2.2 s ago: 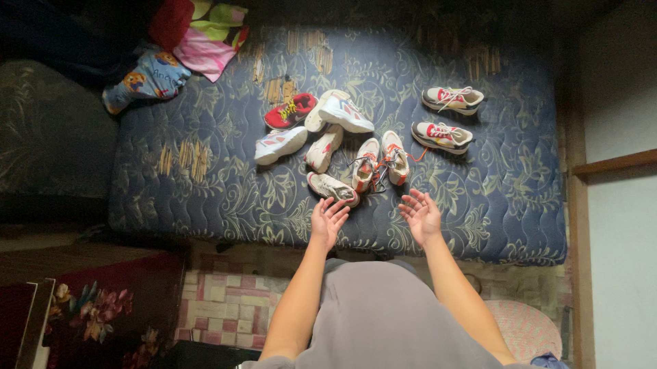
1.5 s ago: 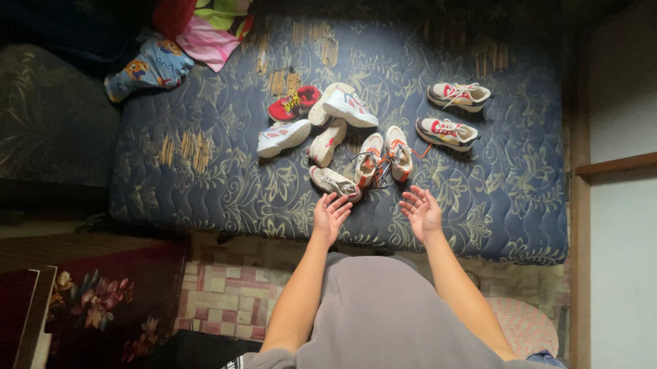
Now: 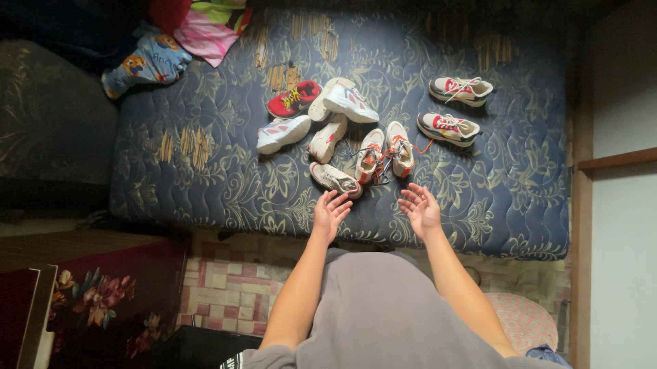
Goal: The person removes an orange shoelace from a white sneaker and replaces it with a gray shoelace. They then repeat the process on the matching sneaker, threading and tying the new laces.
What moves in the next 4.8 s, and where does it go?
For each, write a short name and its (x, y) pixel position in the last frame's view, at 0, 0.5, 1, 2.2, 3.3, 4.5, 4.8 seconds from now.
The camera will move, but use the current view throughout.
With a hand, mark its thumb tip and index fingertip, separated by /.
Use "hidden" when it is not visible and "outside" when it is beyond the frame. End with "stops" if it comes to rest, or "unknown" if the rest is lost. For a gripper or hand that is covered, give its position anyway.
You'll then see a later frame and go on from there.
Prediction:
white sneaker with orange heel: (370, 155) (370, 155) (370, 155) (370, 155) (370, 155) (390, 166) (373, 160)
orange shoelace: (371, 157) (371, 157) (371, 157) (371, 157) (371, 157) (391, 167) (375, 162)
gray shoelace: (370, 152) (370, 152) (370, 152) (370, 152) (370, 152) (391, 160) (372, 159)
left hand: (325, 193)/(336, 191) (325, 193)/(336, 191) (323, 191)/(334, 190) (335, 190)/(345, 190) (361, 171)/(362, 173) (354, 174)/(356, 176) (368, 184)/(353, 171)
right hand: (426, 188)/(411, 186) (424, 189)/(408, 187) (423, 188)/(408, 185) (410, 185)/(408, 186) (399, 180)/(400, 179) (399, 165)/(397, 163) (381, 168)/(381, 165)

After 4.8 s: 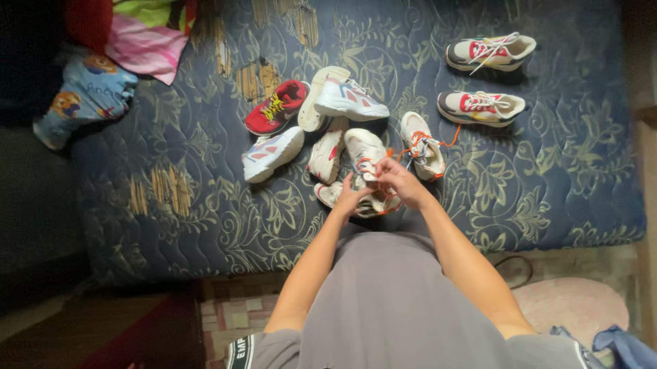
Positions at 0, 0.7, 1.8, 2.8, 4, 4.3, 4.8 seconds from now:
white sneaker with orange heel: (370, 164) (355, 162) (359, 175) (359, 177) (314, 198) (289, 224) (243, 234)
orange shoelace: (373, 166) (354, 164) (371, 177) (375, 172) (330, 207) (316, 223) (252, 232)
gray shoelace: (368, 166) (353, 167) (355, 185) (356, 183) (305, 203) (277, 232) (232, 239)
cream sneaker with red trim: (349, 200) (349, 200) (349, 200) (349, 200) (349, 200) (329, 199) (329, 206)
left hand: (369, 191)/(352, 176) (345, 187)/(338, 159) (335, 192)/(337, 165) (334, 195)/(338, 172) (303, 206)/(301, 191) (277, 228)/(283, 222) (239, 242)/(237, 234)
right hand: (378, 178)/(378, 174) (366, 170)/(367, 161) (377, 172)/(379, 167) (379, 160)/(383, 166) (367, 211)/(365, 212) (358, 212)/(366, 200) (367, 218)/(363, 214)

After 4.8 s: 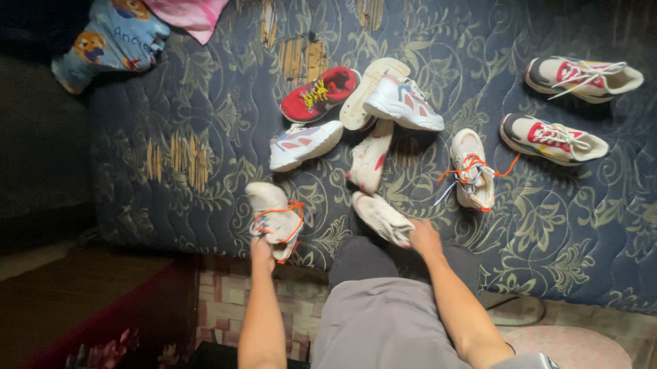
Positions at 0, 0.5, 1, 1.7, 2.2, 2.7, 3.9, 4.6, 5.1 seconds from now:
white sneaker with orange heel: (275, 218) (329, 205) (297, 198) (347, 201) (319, 150) (321, 223) (431, 190) (324, 195) (360, 187)
orange shoelace: (285, 218) (322, 200) (305, 184) (344, 190) (316, 148) (317, 207) (478, 271) outside (472, 234)
gray shoelace: (264, 223) (324, 210) (290, 201) (333, 203) (306, 155) (314, 225) (420, 204) (325, 203) (355, 187)
cream sneaker with red trim: (385, 219) (386, 213) (381, 161) (434, 117) (413, 116) (346, 123) (249, 77) stops
cream sneaker with red trim: (371, 157) (371, 157) (341, 136) (357, 151) (357, 151) (291, 125) (231, 113) stops
white sneaker with pink and blue panels: (305, 146) (305, 146) (305, 124) (295, 126) (295, 126) (251, 104) (188, 85) stops
white sneaker with pink and blue panels: (403, 105) (403, 105) (403, 105) (418, 56) (374, 9) (385, 1) stops
red sneaker with yellow laces: (319, 95) (319, 95) (321, 68) stops
red sneaker with white swoosh and cream sole: (369, 91) (369, 91) (369, 91) (369, 91) (316, 38) (305, 23) stops
left hand: (271, 229)/(269, 218) (320, 214)/(320, 199) (292, 205)/(289, 196) (339, 209)/(341, 203) (311, 164)/(310, 156) (315, 231)/(310, 224) (394, 202)/(411, 179) (323, 214)/(307, 190) (347, 198)/(345, 188)
right hand: (413, 228)/(407, 220) (421, 227)/(411, 211) (403, 190)/(401, 169) (412, 146)/(432, 127) (424, 156)/(430, 138) (348, 162)/(349, 151) (432, 199)/(437, 195) outside (456, 209)/(455, 209)

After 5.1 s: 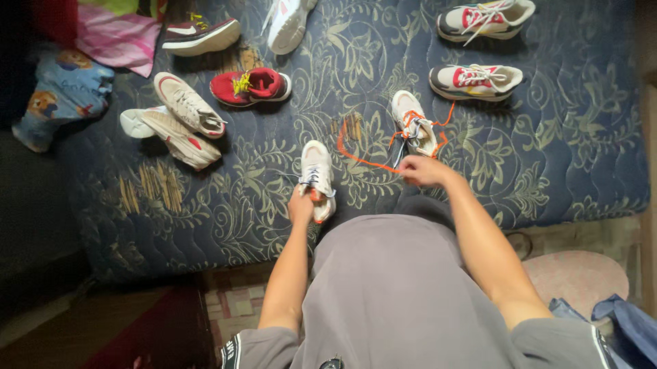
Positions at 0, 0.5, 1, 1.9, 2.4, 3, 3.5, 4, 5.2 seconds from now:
white sneaker with orange heel: (317, 179) (322, 180) (346, 160) (317, 152) (349, 148) (385, 166) (370, 180) (350, 180) (344, 174)
orange shoelace: (376, 164) (577, 108) (537, 122) stops
gray shoelace: (313, 180) (319, 180) (346, 160) (350, 159) (350, 159) (390, 177) (373, 186) (356, 190) (348, 178)
left hand: (307, 192)/(305, 184) (313, 193)/(308, 181) (330, 181)/(328, 159) (311, 172)/(288, 149) (328, 172)/(332, 152) (364, 192)/(364, 173) (349, 204)/(350, 184) (337, 198)/(335, 187) (328, 199)/(325, 181)
right hand: (401, 173)/(403, 174) (595, 125)/(602, 125) (370, 165)/(369, 161) (380, 164)/(383, 169) (353, 167)/(353, 161) (397, 181)/(400, 176) (384, 183)/(383, 186) (381, 186)/(374, 193) (358, 182)/(358, 175)

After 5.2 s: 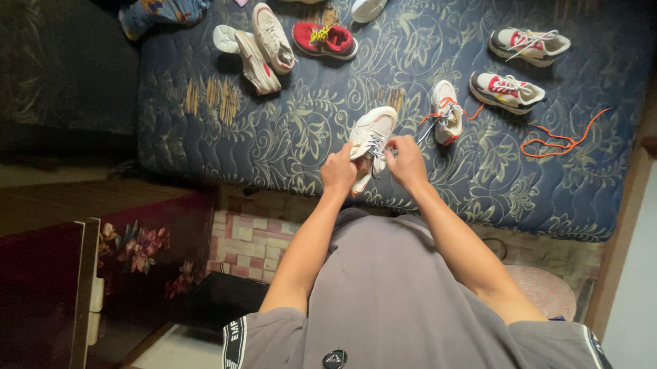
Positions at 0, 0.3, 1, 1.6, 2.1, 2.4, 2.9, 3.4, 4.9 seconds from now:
white sneaker with orange heel: (370, 144) (368, 146) (367, 156) (364, 160) (363, 162) (364, 164) (361, 156) (329, 155) (380, 151)
gray shoelace: (377, 147) (374, 147) (369, 161) (363, 167) (363, 168) (362, 175) (365, 168) (355, 158) (383, 156)
left hand: (347, 162)/(350, 145) (349, 164)/(352, 147) (349, 169)/(349, 153) (342, 176)/(343, 158) (344, 180)/(340, 158) (343, 175)/(342, 157) (353, 174)/(342, 156) (323, 173)/(311, 158) (353, 165)/(362, 146)
right hand: (385, 153)/(387, 147) (370, 165)/(374, 159) (375, 165)/(377, 167) (365, 178)/(369, 177) (363, 181)/(368, 183) (371, 191)/(364, 191) (369, 201)/(358, 161) (394, 163)/(392, 163) (395, 151)/(395, 155)

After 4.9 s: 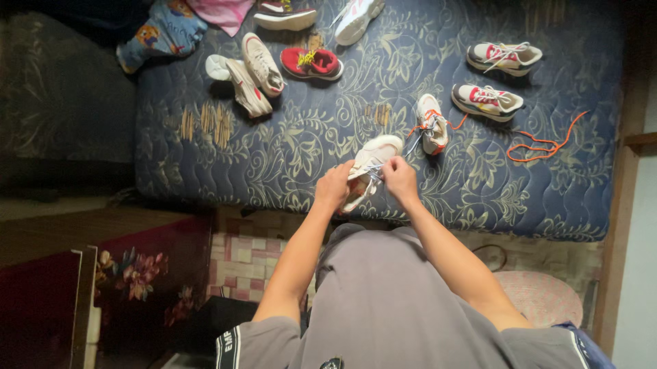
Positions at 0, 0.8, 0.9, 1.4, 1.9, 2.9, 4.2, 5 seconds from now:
white sneaker with orange heel: (371, 166) (370, 167) (371, 165) (358, 170) (345, 175) (357, 165) (368, 166) (362, 171)
gray shoelace: (375, 170) (370, 181) (368, 174) (367, 170) (390, 169) (362, 167) (371, 170) (367, 176)
left hand: (345, 180)/(353, 162) (351, 179)/(350, 162) (350, 178)/(351, 160) (340, 182)/(341, 165) (332, 187)/(328, 174) (336, 181)/(337, 162) (344, 182)/(348, 162) (342, 182)/(344, 165)
right hand: (386, 166)/(386, 169) (372, 180)/(368, 184) (373, 178)/(367, 181) (399, 172)/(391, 175) (427, 166)/(425, 176) (366, 178)/(370, 173) (375, 169)/(380, 167) (370, 179)/(374, 178)

